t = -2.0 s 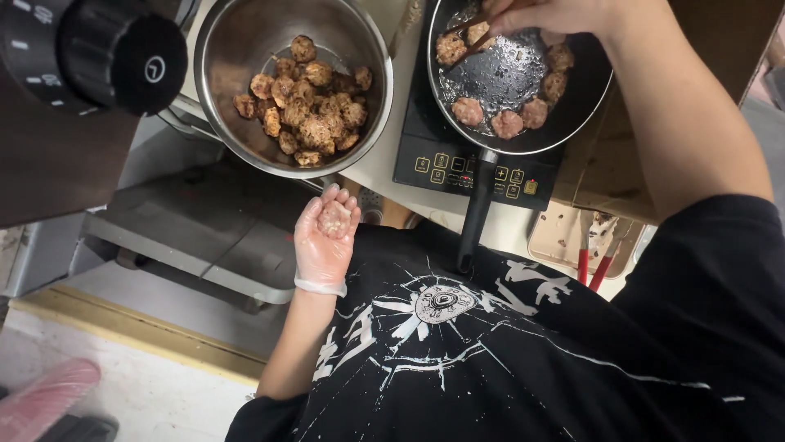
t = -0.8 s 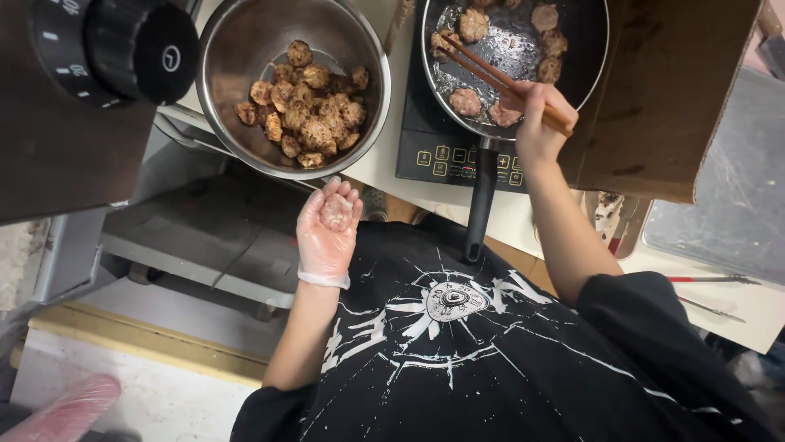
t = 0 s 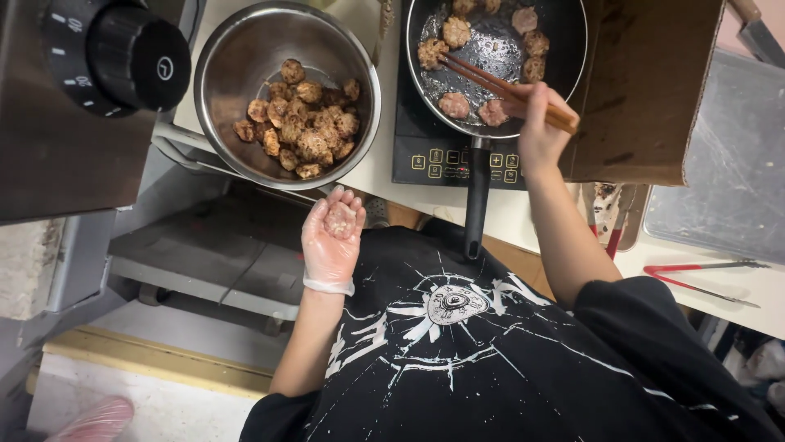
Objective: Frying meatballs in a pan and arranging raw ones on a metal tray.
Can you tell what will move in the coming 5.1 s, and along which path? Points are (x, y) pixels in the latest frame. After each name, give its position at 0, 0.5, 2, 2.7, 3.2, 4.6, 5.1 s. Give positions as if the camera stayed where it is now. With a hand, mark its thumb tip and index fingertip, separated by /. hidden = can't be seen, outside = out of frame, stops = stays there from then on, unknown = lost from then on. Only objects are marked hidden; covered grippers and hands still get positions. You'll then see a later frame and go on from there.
pair of wooden chopsticks: (508, 91) (498, 93) (592, 143) (574, 162) (519, 66) (528, 36) (578, 141)
raw pink meatball: (340, 221) (340, 221) (386, 202) (389, 181) (391, 189) (371, 192) (413, 156)
browned meatball: (464, 5) (464, 5) hidden hidden hidden (453, 9) (444, 11)
left hand: (320, 202)/(337, 194) (322, 202)/(339, 194) (373, 176)/(391, 178) (388, 158)/(400, 147) (381, 170)/(403, 158) (356, 172)/(377, 162) (403, 134)/(424, 122)
right hand: (540, 86)/(516, 92) (525, 85)/(504, 92) (603, 134)/(593, 142) (620, 171)/(605, 171) (527, 68)/(523, 71) (525, 26)/(524, 27) (615, 148)/(600, 147)

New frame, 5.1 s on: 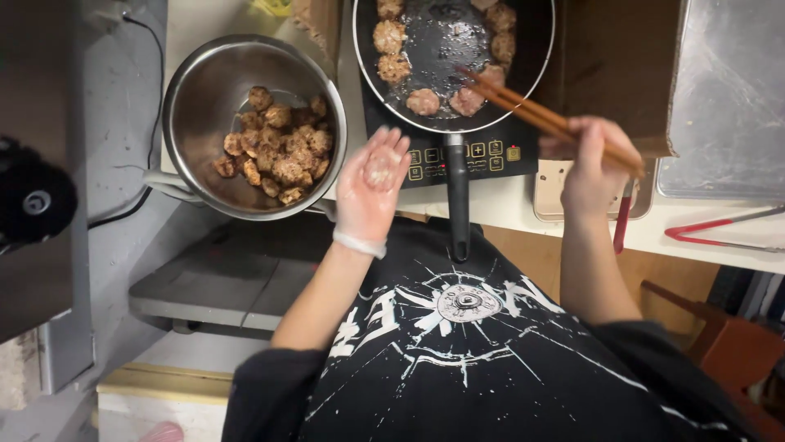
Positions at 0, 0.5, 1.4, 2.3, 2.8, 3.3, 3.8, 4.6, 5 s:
pair of wooden chopsticks: (552, 122) (622, 195) (486, 41) (490, 108) (443, 110) (474, 42) (462, 31) outside (491, 9)
raw pink meatball: (381, 168) outside stops
browned meatball: (389, 37) (389, 37) (389, 37) (389, 37) (389, 37) (381, 28) (382, 59) stops
browned meatball: (389, 7) (389, 7) (389, 7) (389, 7) (389, 7) (392, 19) (395, 30) (398, 24) (387, 27)
left hand: (365, 150)/(386, 132) (408, 99)/(416, 80) (354, 304)/(348, 292) (323, 169)/(359, 150) (328, 197)/(351, 176) (323, 204)/(346, 181) (316, 221)/(335, 196) stops
right hand: (592, 124)/(577, 124) (674, 213)/(649, 208) (470, 28)/(472, 38) (505, 107)/(500, 109) (446, 144)/(449, 127) (489, 37)/(482, 45) (480, 22)/(474, 26) outside outside

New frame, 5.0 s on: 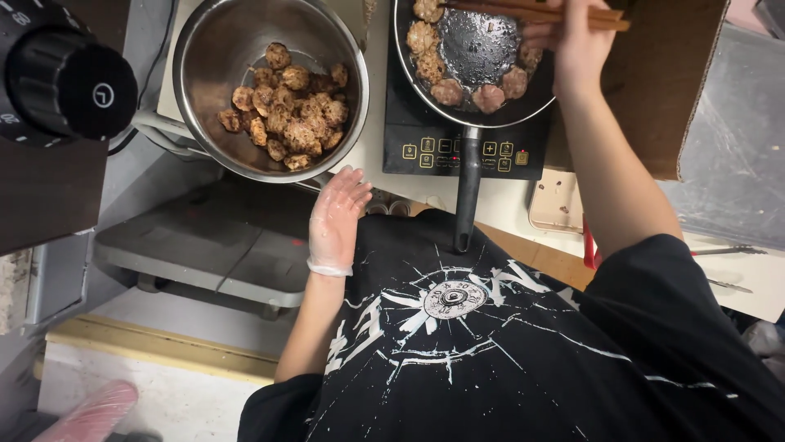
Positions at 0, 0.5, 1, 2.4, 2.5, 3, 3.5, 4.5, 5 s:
pair of wooden chopsticks: (534, 12) (473, 44) (523, 4) (518, 28) (516, 33) (505, 20) (578, 59) (573, 62) (541, 80)
browned meatball: (428, 9) (430, 2) outside outside outside outside (432, 11) stops
browned meatball: (535, 21) (535, 21) hidden hidden hidden hidden hidden (509, 30) (511, 31)
right hand: outside/(555, 3) (466, 63)/(473, 52) outside/(536, 8) (517, 31)/(521, 31) (520, 29)/(519, 33) (523, 20)/(511, 24) (595, 57)/(580, 59) (602, 57)/(583, 63) (542, 88)/(545, 83)

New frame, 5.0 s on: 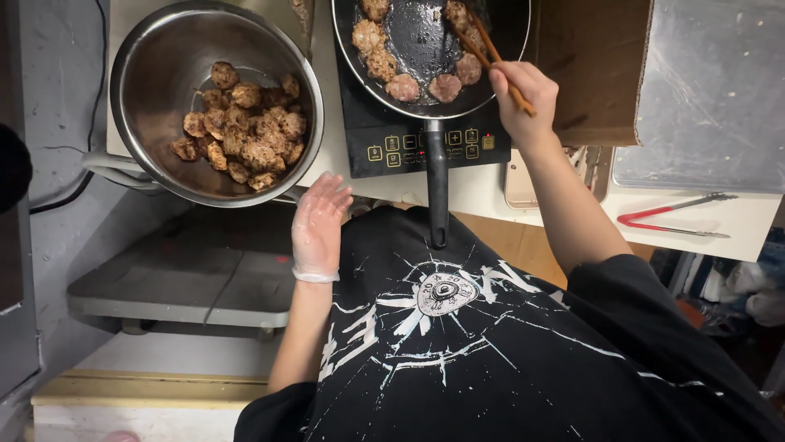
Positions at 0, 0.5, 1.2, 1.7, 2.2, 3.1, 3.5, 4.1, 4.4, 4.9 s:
pair of wooden chopsticks: (494, 61) (548, 37) (338, 128) (583, 76) (520, 67) (512, 64) (510, 49) (542, 56) (525, 69) (531, 49)
browned meatball: (457, 16) (454, 1) (243, 100) (260, 73) stops
browned meatball: (473, 42) (473, 42) (473, 42) (473, 42) (480, 26) (470, 18) (479, 7) outside (444, 8) (486, 7)
left hand: (307, 197)/(327, 175) (302, 197)/(323, 174) (286, 217)/(305, 189) (296, 201)/(318, 177) (301, 185)/(327, 167) (291, 189)/(316, 169) (296, 188)/(321, 169) (296, 188)/(321, 168) (292, 192)/(316, 169) (290, 195)/(314, 173)
right hand: (496, 69)/(499, 64) (608, 28)/(578, 37) (369, 117)/(360, 123) (601, 62)/(588, 81) (521, 64)/(522, 70) (518, 65)/(517, 69) (511, 46)/(507, 51) (612, 59)/(579, 65) (588, 75)/(562, 82) (563, 50)/(542, 59)

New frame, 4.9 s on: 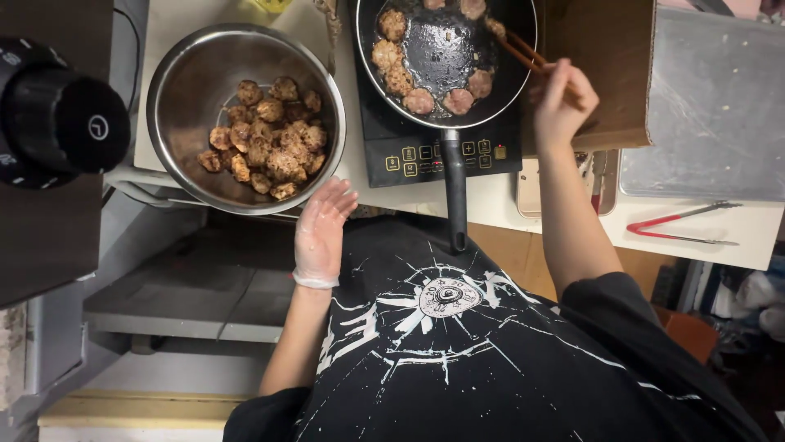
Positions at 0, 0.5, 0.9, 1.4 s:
pair of wooden chopsticks: (537, 63) (525, 78) (528, 74) (543, 84)
right hand: (568, 62)/(547, 72) (545, 79)/(533, 85) (540, 73)/(529, 82) (555, 74)/(541, 82)

